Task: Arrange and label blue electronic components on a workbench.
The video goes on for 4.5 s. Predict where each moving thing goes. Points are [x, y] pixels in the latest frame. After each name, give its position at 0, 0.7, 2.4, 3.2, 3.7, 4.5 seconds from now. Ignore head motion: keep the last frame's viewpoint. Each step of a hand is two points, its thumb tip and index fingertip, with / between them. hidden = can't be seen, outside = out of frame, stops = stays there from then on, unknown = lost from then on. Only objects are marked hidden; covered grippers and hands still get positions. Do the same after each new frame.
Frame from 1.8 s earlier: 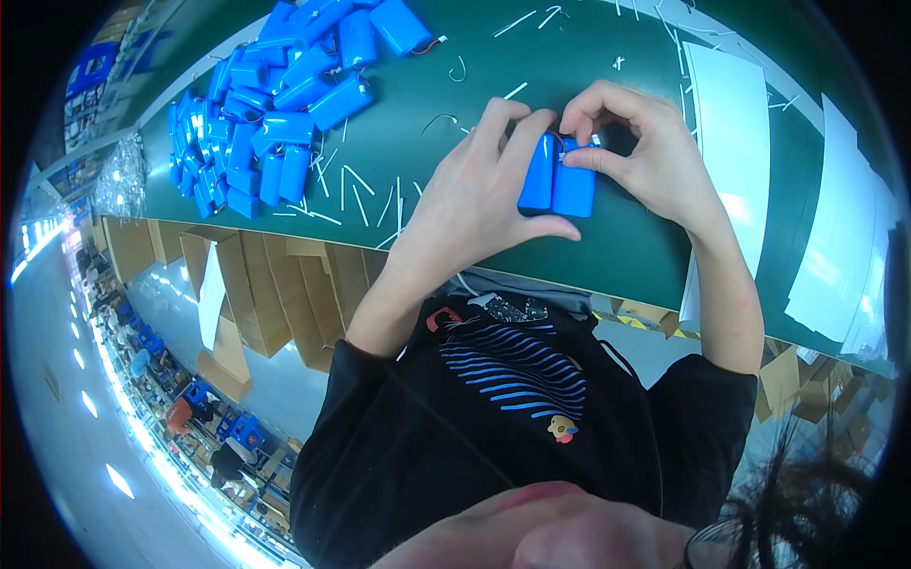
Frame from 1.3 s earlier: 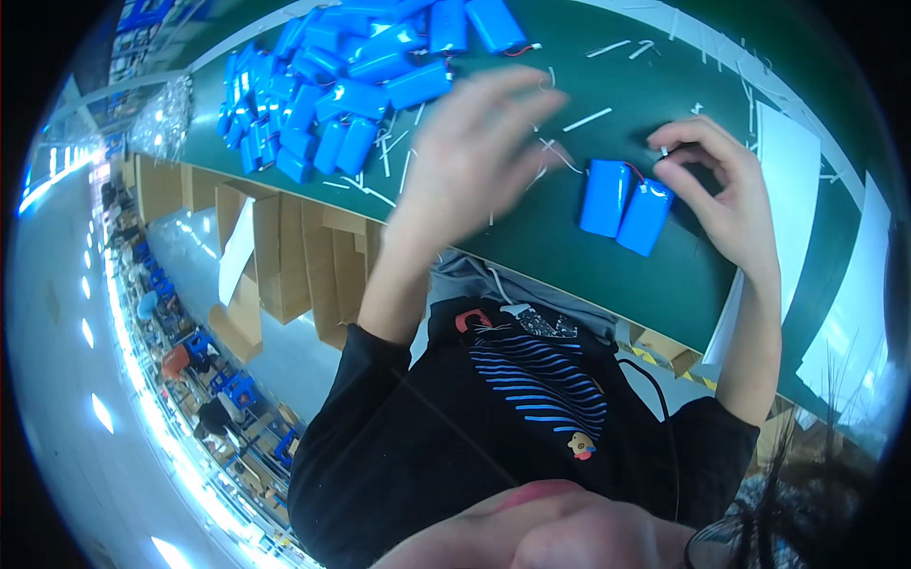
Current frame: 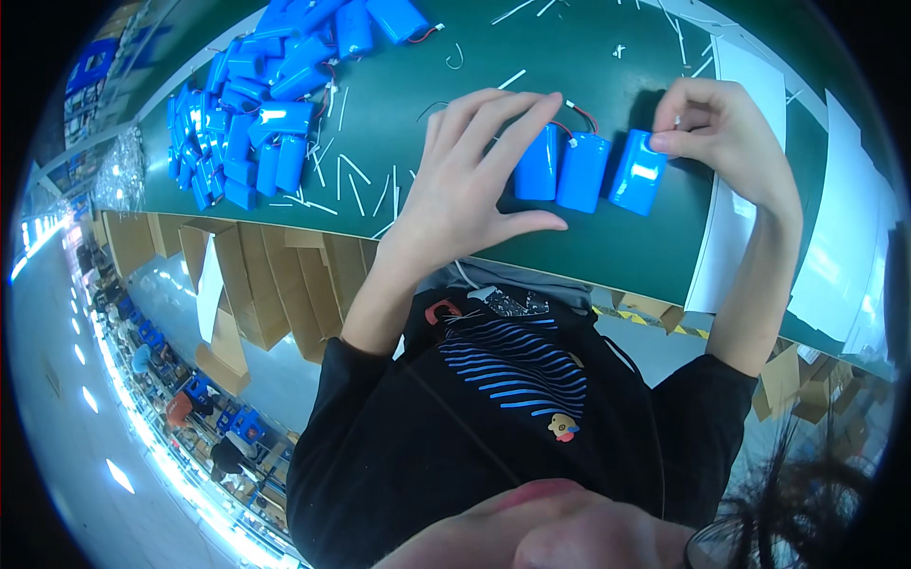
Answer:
blue battery pack: [638, 172] [617, 195] stops
blue battery pack: [396, 16] [391, 20] [495, 143] stops
blue battery pack: [353, 28] hidden [388, 55] [456, 128] stops
blue battery pack: [288, 118] [288, 118] [288, 118] [288, 118] [288, 118] [304, 132]
left hand: [565, 201]/[571, 115] [401, 32]/outside [395, 66]/[390, 39] [481, 116]/[460, 90] [373, 111]/[379, 84] [318, 127]/[319, 102]
right hand: [648, 145]/[659, 136] [630, 108]/[641, 110] [628, 103]/[634, 105] [633, 106]/[637, 108] stops

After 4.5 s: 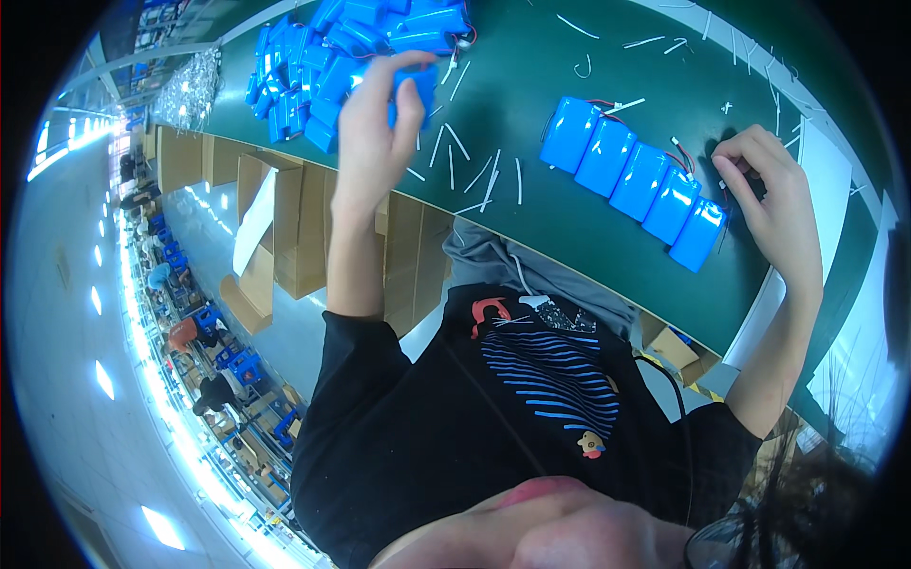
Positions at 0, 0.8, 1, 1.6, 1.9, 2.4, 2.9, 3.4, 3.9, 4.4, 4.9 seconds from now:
blue battery pack: [697, 235] [697, 235] [697, 235] [697, 235] [697, 235] [697, 235] [697, 235] [697, 235] [696, 159] [723, 123] [769, 136]
blue battery pack: [670, 206] [670, 206] [670, 206] [670, 206] [670, 206] [670, 206] [670, 206] [670, 206] [666, 131] [688, 88] [741, 114]
blue battery pack: [639, 181] [639, 181] [639, 181] [639, 181] [639, 181] [639, 181] [639, 181] [639, 181] [628, 118] [649, 80] [672, 88]
blue battery pack: [605, 156] [605, 156] [605, 156] [605, 156] [605, 156] [605, 156] [605, 156] [605, 156] [590, 100] [611, 65] [654, 85]
blue battery pack: [568, 134] [568, 134] [568, 134] [568, 134] [568, 134] [568, 134] [568, 134] [568, 134] [549, 93] [573, 58] [614, 68]
blue battery pack: [414, 91] [532, 113] [532, 113] [532, 113] [532, 113] [532, 113] [532, 113] [532, 113] [534, 86] [537, 54] [575, 52]
blue battery pack: hidden hidden hidden [493, 104] [500, 99] [533, 51] stops
blue battery pack: hidden hidden hidden [432, 27] [432, 27] [438, 40] [524, 22] [525, 49] [550, 14] outside outside
left hand: [428, 91]/[435, 68] [476, 57]/[482, 36] [417, 47]/[417, 30] [506, 89]/[480, 77] [491, 75]/[477, 63] [437, 45]/[437, 18] [497, 30]/[509, 10] [530, 73]/[543, 17] [569, 126]/[601, 66] [581, 52]/[591, 4] [561, 13]/outside
right hand: [721, 161]/[723, 165] [721, 161]/[723, 165] [720, 160]/[722, 161] [719, 160]/[723, 162] [720, 161]/[722, 163] [720, 161]/[721, 162] [721, 161]/[722, 163] [689, 188]/[702, 136] [662, 170]/[680, 105] [681, 125]/[686, 62] [618, 105]/[612, 57]

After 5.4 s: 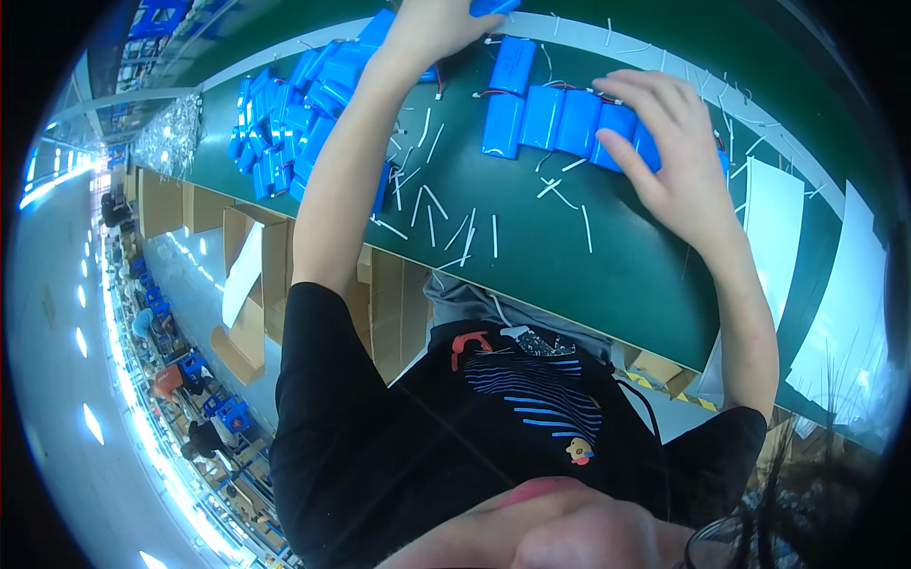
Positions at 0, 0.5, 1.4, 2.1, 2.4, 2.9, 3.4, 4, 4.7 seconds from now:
blue battery pack: [494, 6] [629, 94] [637, 80] [627, 62] [595, 68] [592, 65] [583, 66] stops
blue battery pack: hidden hidden [440, 44] [534, 26] [546, 61] stops
blue battery pack: hidden hidden hidden hidden [409, 69] [409, 69] [409, 69] [411, 71] [527, 50]
left hand: [489, 27]/[486, 8] [570, 65]/[600, 37] [433, 53]/[428, 21] [544, 15]/outside [551, 37]/[550, 21] [544, 161]/[564, 67] [543, 165]/[565, 73] [420, 68]/[425, 30] [489, 86]/[499, 46]
right hand: [607, 131]/[599, 82] [633, 115]/[623, 68] [601, 30]/[582, 37] [618, 17]/[609, 21] [584, 33]/[587, 27] [602, 33]/[603, 30] [598, 35]/[597, 30] [603, 19]/[604, 15] [535, 46]/[538, 23]

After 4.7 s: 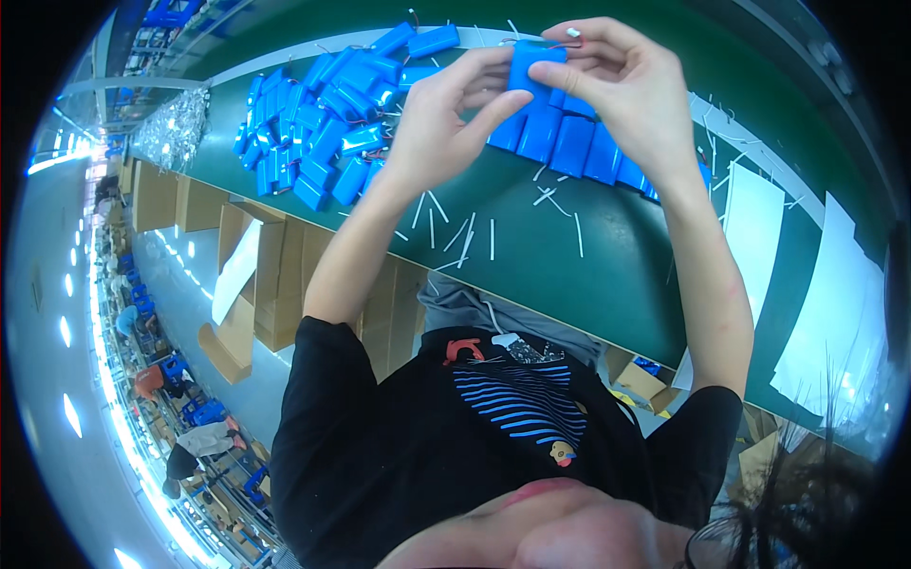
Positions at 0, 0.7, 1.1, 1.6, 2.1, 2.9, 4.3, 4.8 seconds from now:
blue battery pack: [537, 68] [667, 108] [662, 106] [647, 108] stops
blue battery pack: hidden [420, 85] [422, 85] [617, 97] stops
blue battery pack: [433, 41] [433, 41] [433, 41] [433, 41] [486, 50] [587, 81] [708, 144] [710, 140]
blue battery pack: [393, 40] [393, 40] [393, 40] [393, 40] [397, 40] [402, 40] [678, 114] [672, 113]
left hand: [498, 100]/[510, 64] [429, 86]/[443, 73] [439, 77]/[440, 64] [631, 77]/[623, 62] [486, 38]/[491, 18] [412, 42]/[403, 18] [692, 96]/[679, 87] [694, 109]/[685, 85]
right hand: [543, 66]/[547, 46] [656, 85]/[662, 81] [652, 82]/[659, 78] [640, 81]/[653, 79] [655, 79]/[665, 77] [576, 81]/[571, 51] [695, 112]/[702, 119] [706, 113]/[707, 115]

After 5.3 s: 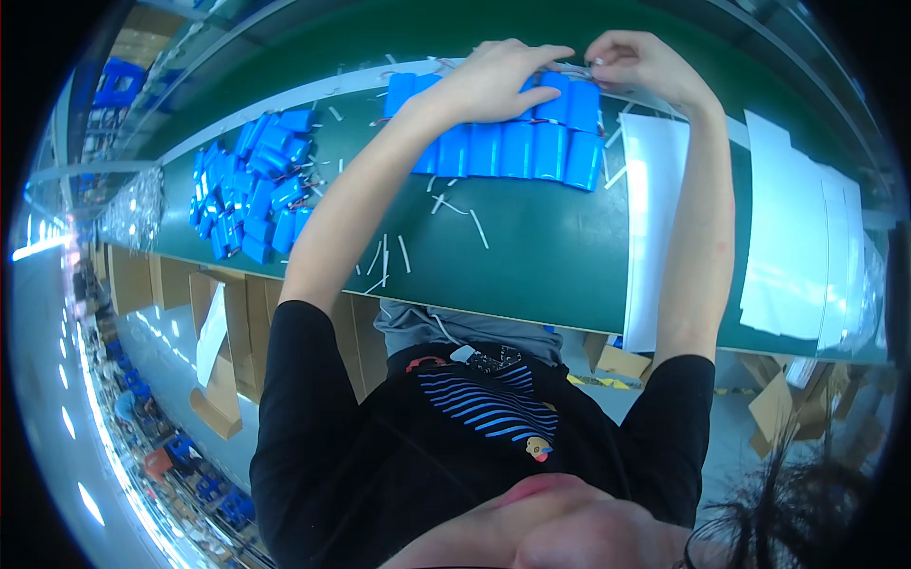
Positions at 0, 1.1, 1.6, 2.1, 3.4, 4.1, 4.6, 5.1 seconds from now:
blue battery pack: hidden [294, 193] [417, 223] [432, 215] [416, 217] [415, 200] [391, 208] [391, 208]
blue battery pack: hidden [302, 215] [319, 223] [325, 211] [389, 202] [390, 201] [367, 204] [367, 204]
blue battery pack: hidden hidden hidden [289, 226] [289, 226] [289, 226] [339, 215] [428, 177]
left hand: [556, 88]/[562, 58] [340, 198]/[308, 176] [337, 222]/[313, 203] [336, 208]/[326, 183] [412, 231]/[396, 182] [404, 221]/[388, 181] [356, 224]/[318, 192] [287, 241]/[281, 225]
right hand: [591, 75]/[591, 68] [381, 218]/[384, 210] [424, 209]/[429, 196] [438, 185]/[437, 173] [426, 177]/[429, 173] [434, 160]/[436, 152] [401, 201]/[398, 186] [433, 160]/[428, 139]

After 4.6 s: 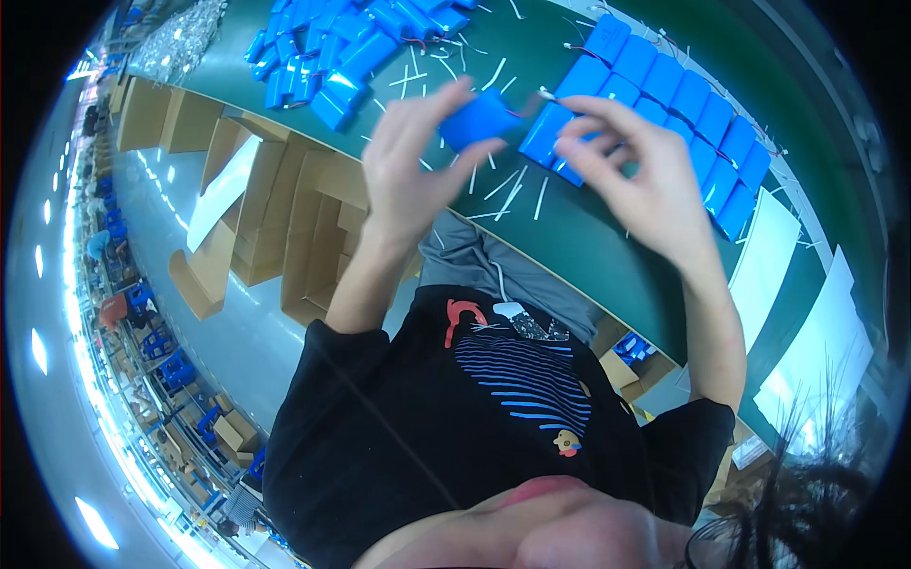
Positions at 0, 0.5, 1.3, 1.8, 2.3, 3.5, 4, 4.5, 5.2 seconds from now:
blue battery pack: [478, 121] [615, 142] [604, 179] stops
blue battery pack: [330, 110] [331, 115] [331, 123] [560, 171] [643, 212] [634, 205] stops
blue battery pack: [344, 88] [344, 88] [344, 88] [344, 88] hidden [501, 135] [556, 153] [699, 180] [668, 221]
blue battery pack: hidden hidden [371, 55] [371, 55] [371, 55] [371, 55] [371, 55] [373, 55] [485, 99]
left hand: [486, 139]/[467, 83] [371, 121]/[375, 99] [358, 132]/[325, 99] [564, 205]/[538, 142] [414, 110]/[402, 81] [518, 158]/[457, 91] [576, 180]/[549, 124] [383, 63]/[366, 42] [465, 129]/[458, 73]
right hand: [573, 148]/[571, 128] [629, 128]/[632, 104] [610, 160]/[618, 145] [607, 177]/[602, 141] [647, 197]/[661, 184] [585, 182]/[592, 141] [589, 144]/[586, 120] [706, 157]/[708, 155] [692, 201]/[703, 183]

